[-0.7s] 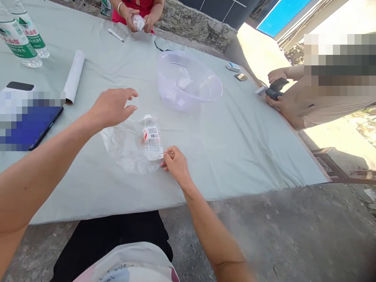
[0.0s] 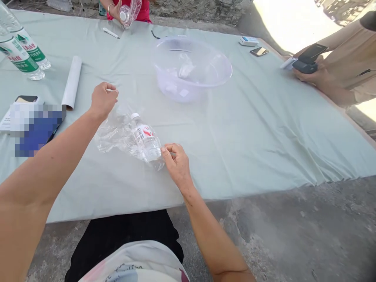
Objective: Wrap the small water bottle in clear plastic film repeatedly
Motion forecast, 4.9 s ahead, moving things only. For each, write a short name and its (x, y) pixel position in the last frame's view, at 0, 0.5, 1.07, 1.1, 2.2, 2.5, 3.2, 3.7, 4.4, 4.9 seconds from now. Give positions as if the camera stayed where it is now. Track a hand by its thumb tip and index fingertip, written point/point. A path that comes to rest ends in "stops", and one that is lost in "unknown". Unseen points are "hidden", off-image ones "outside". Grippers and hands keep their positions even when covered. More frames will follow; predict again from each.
small water bottle with red and white label: (146, 138) (140, 141) (136, 140) (136, 140) (143, 143) (145, 143) (141, 143) (141, 143) (126, 146) (129, 148)
sheet of clear plastic film: (128, 136) (128, 144) (124, 141) (126, 140) (130, 151) (138, 147) (128, 146) (122, 146) (116, 150) (116, 153)
left hand: (119, 95)/(120, 93) (113, 155)/(116, 140) (76, 121)/(86, 118) (79, 121)/(89, 118) (88, 173)/(90, 167) (98, 162)/(103, 157) (124, 136)/(118, 125) (135, 144)/(128, 126) (124, 145)/(119, 129) (124, 153)/(113, 126)
right hand: (163, 149)/(162, 154) (148, 146)/(152, 141) (118, 168)/(115, 155) (117, 170)/(113, 158) (122, 125)/(122, 127) (126, 118)/(123, 115) (157, 115)/(160, 118) (149, 144)/(150, 147) (122, 148)/(121, 153) (112, 125)/(114, 130)

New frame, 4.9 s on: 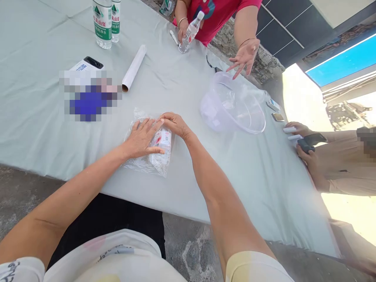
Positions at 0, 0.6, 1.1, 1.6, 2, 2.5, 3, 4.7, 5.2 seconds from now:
small water bottle with red and white label: (162, 146) (161, 149) (167, 148) (153, 141) (140, 124) (146, 114) (180, 103) (221, 40) (221, 40)
sheet of clear plastic film: (149, 145) (151, 144) (164, 145) (153, 141) (142, 124) (147, 114) (180, 103) (221, 40) (221, 40)
left hand: (166, 151)/(162, 121) (135, 142)/(141, 122) (153, 166)/(162, 153) (139, 146)/(136, 138) (124, 113)/(125, 100) (141, 121)/(134, 107) (172, 108)/(178, 106) (175, 115)/(177, 116) (179, 118)/(176, 122)
right hand: (161, 120)/(157, 124) (167, 125)/(175, 135) (180, 127)/(188, 134) (179, 120)/(173, 125) (158, 131)/(156, 121) (168, 108)/(170, 111) (183, 87)/(194, 76) unknown

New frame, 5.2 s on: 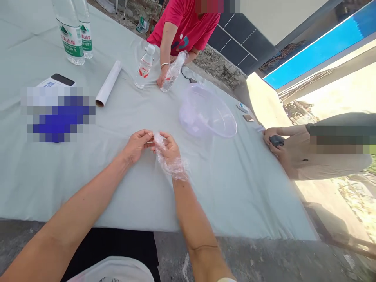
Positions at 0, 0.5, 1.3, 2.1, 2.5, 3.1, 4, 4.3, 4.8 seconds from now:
sheet of clear plastic film: (170, 157) (183, 168) (178, 155) (169, 151) (170, 158) (155, 159) (152, 175) (151, 188) (146, 172)
left hand: (155, 132)/(154, 135) (168, 145)/(160, 147) (160, 146)/(156, 145) (161, 139)/(152, 139) (164, 143)/(154, 143) (121, 143)/(111, 137) (159, 181)/(160, 190) (157, 185)/(159, 191) (158, 189)/(165, 175)
right hand: (156, 141)/(160, 134) (161, 147)/(162, 147) unknown

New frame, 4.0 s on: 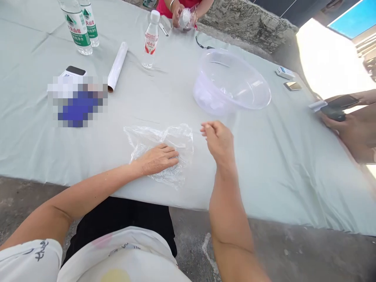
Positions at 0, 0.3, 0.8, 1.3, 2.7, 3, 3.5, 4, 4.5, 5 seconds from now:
small water bottle with red and white label: (150, 41) (150, 41) (150, 41) (150, 41) (150, 41) (150, 41) (150, 41) (161, 79) (176, 136) (174, 142)
sheet of clear plastic film: (161, 152) (159, 163) (155, 149) (153, 143) (154, 144) (152, 142) (150, 136) stops
left hand: (170, 160)/(172, 168) (168, 163)/(171, 169) (170, 168)/(177, 153) (174, 170)/(170, 140) (174, 169)/(170, 141) (177, 168)/(171, 142) (176, 169)/(169, 140) (176, 166)/(168, 138) (172, 162)/(167, 137) (170, 161)/(166, 136)
right hand: (201, 128)/(196, 129) (149, 140)/(152, 138) (146, 110)/(146, 107) (145, 118)/(146, 116) (151, 117)/(142, 120) (139, 114)/(139, 116) (145, 82)/(152, 78) unknown

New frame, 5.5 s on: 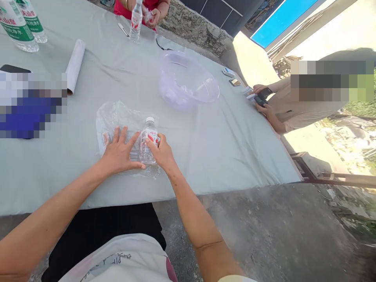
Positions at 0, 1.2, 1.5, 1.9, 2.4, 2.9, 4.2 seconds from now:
small water bottle with red and white label: (149, 142) (152, 140) (157, 138) (159, 144) (142, 135) (122, 138) (77, 136)
sheet of clear plastic film: (126, 139) (126, 139) (126, 139) (121, 133) (115, 136) (110, 142) (94, 138)
left hand: (145, 166)/(139, 133) (91, 125)/(86, 116) (158, 120)/(153, 119) (158, 128)/(161, 125) (142, 113)/(137, 113) (121, 113)/(125, 110) (78, 115)/(88, 112)
right hand: (146, 139)/(153, 135) (144, 156)/(152, 147) (145, 154)/(144, 147) (146, 154)/(140, 152) (130, 164)/(121, 170) (138, 139)/(133, 132) (73, 158)/(80, 142)

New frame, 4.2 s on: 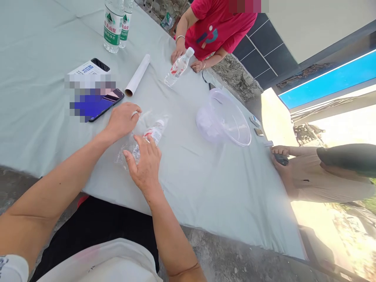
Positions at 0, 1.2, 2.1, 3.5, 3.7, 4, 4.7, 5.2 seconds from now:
small water bottle with red and white label: (149, 139) (165, 132) (197, 118) (212, 74) stops
sheet of clear plastic film: (143, 139) (160, 132) (191, 118) (212, 74) stops
sheet of clear plastic film: hidden hidden hidden (227, 126) (237, 122) (211, 125) (187, 143) (189, 168)
right hand: (125, 151)/(131, 138) (190, 124)/(177, 127) (203, 110)/(200, 114) (225, 121)/(230, 118) (249, 111)/(246, 111) (234, 125)/(232, 127) (210, 146)/(206, 155) (195, 149)/(182, 149)

